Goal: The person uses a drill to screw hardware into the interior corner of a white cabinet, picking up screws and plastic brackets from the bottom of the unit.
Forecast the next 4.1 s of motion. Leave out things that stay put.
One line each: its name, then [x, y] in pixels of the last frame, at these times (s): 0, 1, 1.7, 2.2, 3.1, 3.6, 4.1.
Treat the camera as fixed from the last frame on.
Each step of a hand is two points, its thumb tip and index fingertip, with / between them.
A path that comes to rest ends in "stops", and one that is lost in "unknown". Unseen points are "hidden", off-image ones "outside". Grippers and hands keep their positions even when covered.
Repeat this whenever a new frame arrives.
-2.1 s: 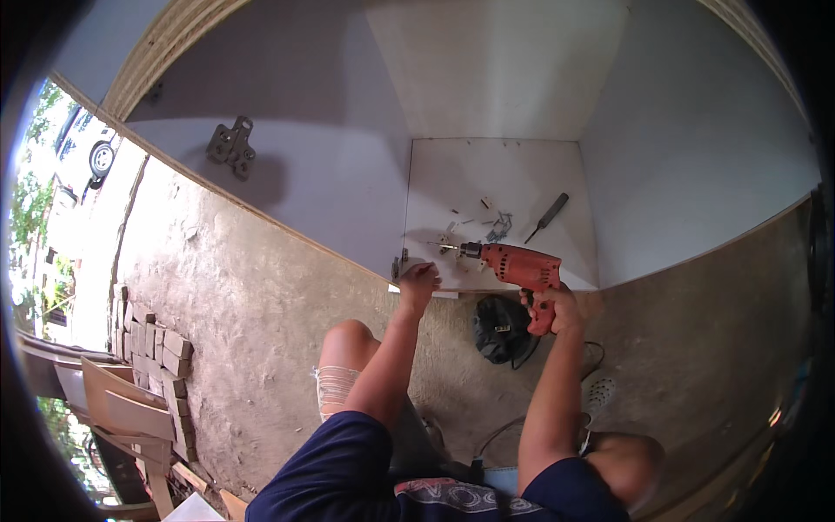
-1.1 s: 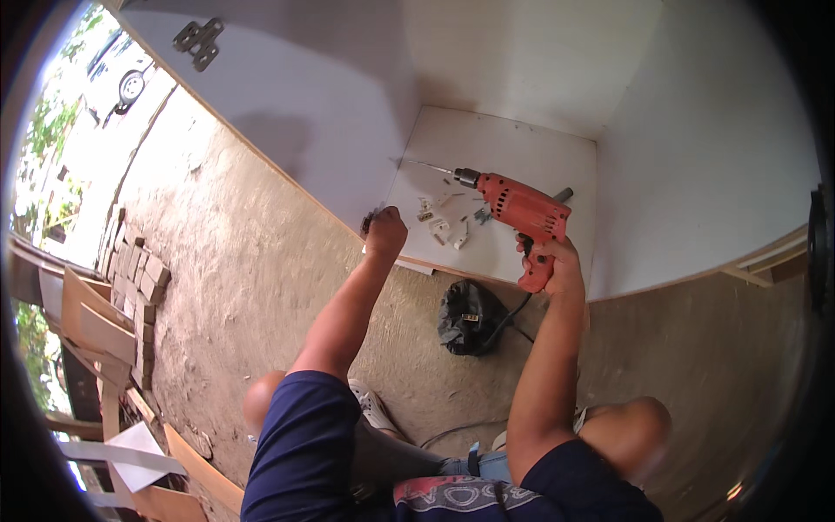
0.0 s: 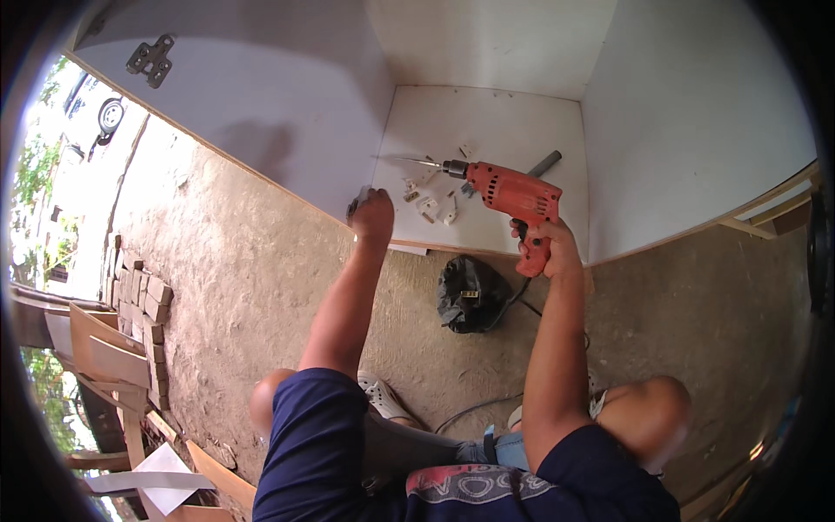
orange-red corded drill: [515, 194] [484, 216] [531, 194] [498, 211] [477, 222] stops
left hand: [384, 204]/[380, 201] [395, 218]/[388, 211] [479, 187]/[431, 158] [391, 194]/[397, 190] [389, 196]/[398, 199] [373, 222]/[360, 237] [372, 204]/[356, 206]
right hand: [536, 230]/[523, 208] [505, 248]/[491, 228] [546, 232]/[536, 208] [516, 243]/[502, 223] [478, 243]/[490, 227] [476, 245]/[491, 227] [476, 242]/[484, 229]

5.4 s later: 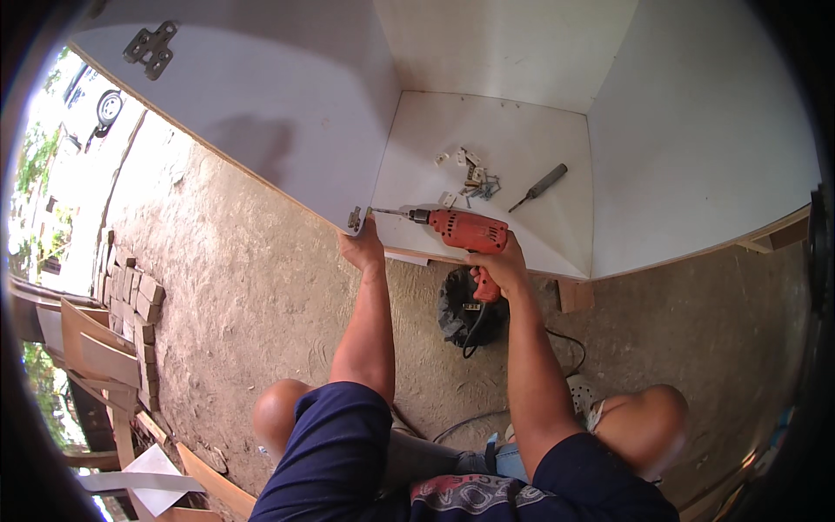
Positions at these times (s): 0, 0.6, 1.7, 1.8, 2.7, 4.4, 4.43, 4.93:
orange-red corded drill: [471, 231] [470, 231] [471, 230] [470, 230] [471, 229] [534, 203] [540, 203] [559, 206]
left hand: [372, 214]/[356, 216] [370, 215]/[355, 216] [370, 215]/[355, 215] [370, 215]/[354, 214] [370, 215]/[354, 215] [423, 231]/[409, 231] [436, 228]/[424, 226] [467, 204]/[460, 192]
right hand: [469, 257]/[480, 238] [472, 258]/[487, 237] [475, 256]/[489, 234] [474, 255]/[489, 235] [474, 254]/[489, 234] [520, 229]/[527, 220] [526, 227]/[532, 219] [550, 229]/[551, 225]

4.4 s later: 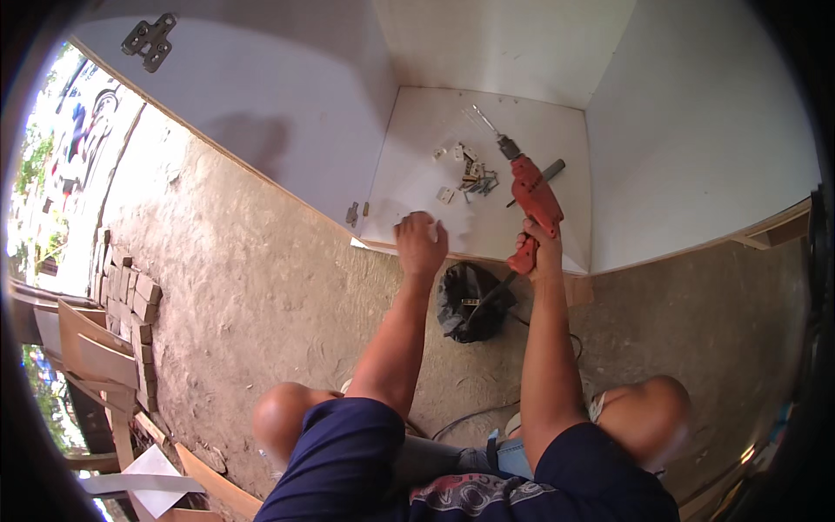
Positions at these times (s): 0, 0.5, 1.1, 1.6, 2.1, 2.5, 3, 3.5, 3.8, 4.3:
orange-red corded drill: [536, 197] [555, 201] [553, 201] [554, 202] [550, 200] [552, 199] [535, 204] [552, 203] stops
left hand: [431, 223]/[419, 221] [462, 199]/[455, 187] [468, 198]/[466, 193] [454, 194]/[459, 182] [461, 198]/[463, 190] [466, 197]/[467, 192] [430, 173]/[430, 172] [455, 192]/[448, 183] [474, 199]/[473, 192] [458, 196]/[465, 175]
right hand: [522, 221]/[528, 214] [546, 223]/[547, 220] [545, 222]/[545, 222] [544, 224]/[543, 220] [542, 222]/[541, 221] [543, 223]/[543, 220] [530, 227]/[533, 217] [542, 224]/[542, 220] stops

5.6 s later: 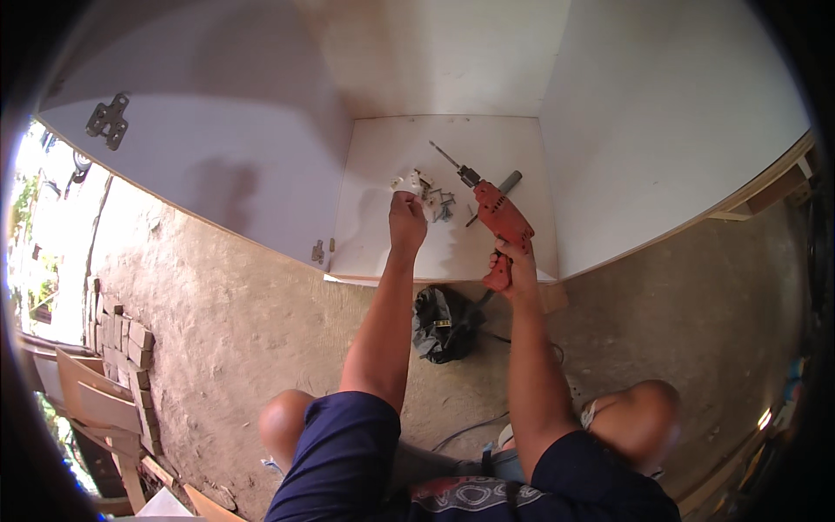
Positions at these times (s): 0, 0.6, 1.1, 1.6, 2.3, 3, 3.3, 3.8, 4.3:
orange-red corded drill: [504, 218] [460, 247] [456, 250] [453, 249] [439, 248] [426, 249] [434, 249] stops
small metal screw: hidden [369, 234] [358, 243] [352, 244] [348, 248] [333, 247] [342, 248] stops
left hand: [421, 201]/[416, 197] [358, 235]/[357, 230] [356, 241]/[360, 237] [356, 241]/[359, 239] [345, 245]/[347, 247] [331, 265]/[323, 271] [336, 261]/[328, 258] stops
right hand: [500, 244]/[502, 232] [466, 272]/[473, 250] [464, 273]/[469, 253] [461, 273]/[463, 253] [444, 272]/[447, 248] stops

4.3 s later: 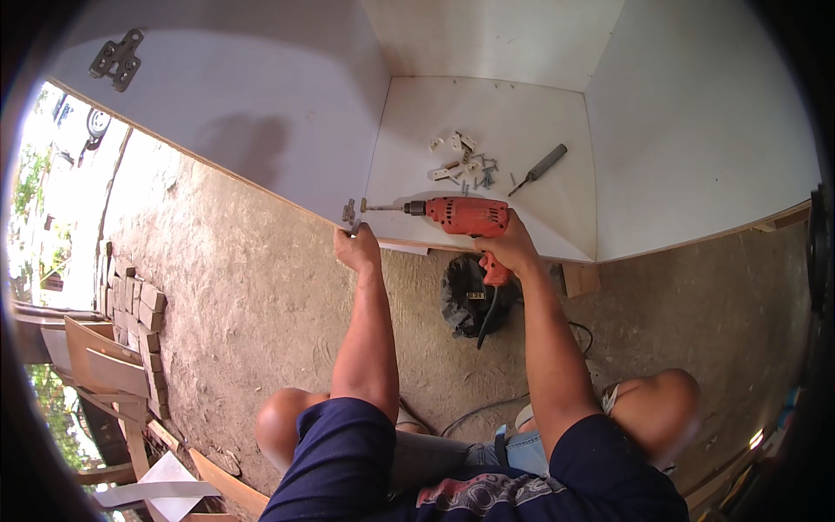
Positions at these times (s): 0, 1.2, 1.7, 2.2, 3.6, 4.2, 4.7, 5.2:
orange-red corded drill: [468, 217] [462, 217] [458, 215] [549, 181] [574, 192] stops
small white plastic bracket: [437, 144] [437, 144] [437, 144] [437, 144] [466, 156] [420, 182] [413, 200] hidden
left hand: [359, 224]/[351, 219] [359, 224]/[352, 220] [357, 223]/[350, 220] [403, 226]/[392, 226] [464, 159]/[463, 148] [417, 182]/[423, 172] [401, 196]/[409, 188] [410, 195]/[406, 193]
right hand: [476, 244]/[486, 218] [469, 244]/[481, 218] [466, 243]/[480, 222] [533, 205]/[550, 197] [554, 202]/[575, 208] stops

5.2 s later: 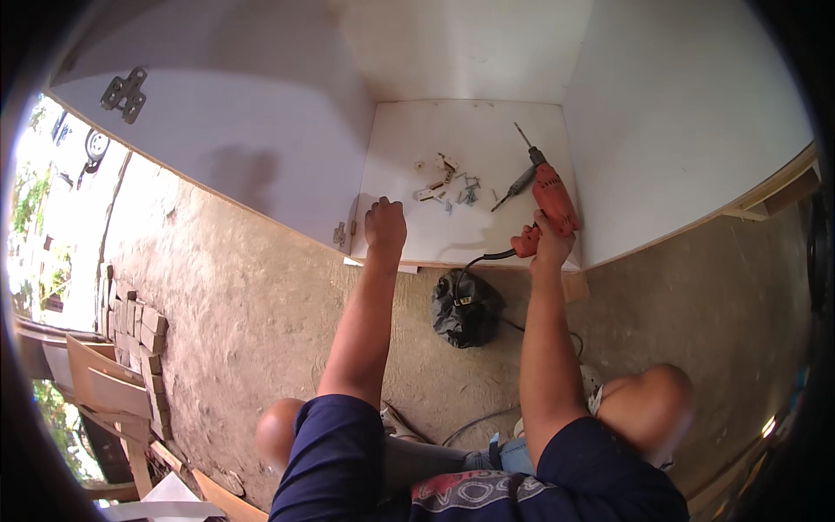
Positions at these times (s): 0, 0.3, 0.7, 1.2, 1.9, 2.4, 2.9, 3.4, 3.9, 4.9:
orange-red corded drill: [555, 200] [551, 199] [552, 200] [509, 205] [461, 231] [452, 231] stops
left hand: [397, 216]/[394, 215] [374, 222]/[373, 225] [365, 222]/[364, 225] [353, 223]/[352, 224] [349, 217]/[350, 220] [352, 215]/[352, 220] [353, 215]/[353, 219] [353, 215]/[353, 220] [353, 215]/[353, 220] [359, 233]/[351, 235]
right hand: [537, 213]/[558, 217] [536, 213]/[559, 217] [536, 214]/[556, 214] [501, 231]/[510, 217] [465, 256]/[473, 236] stops

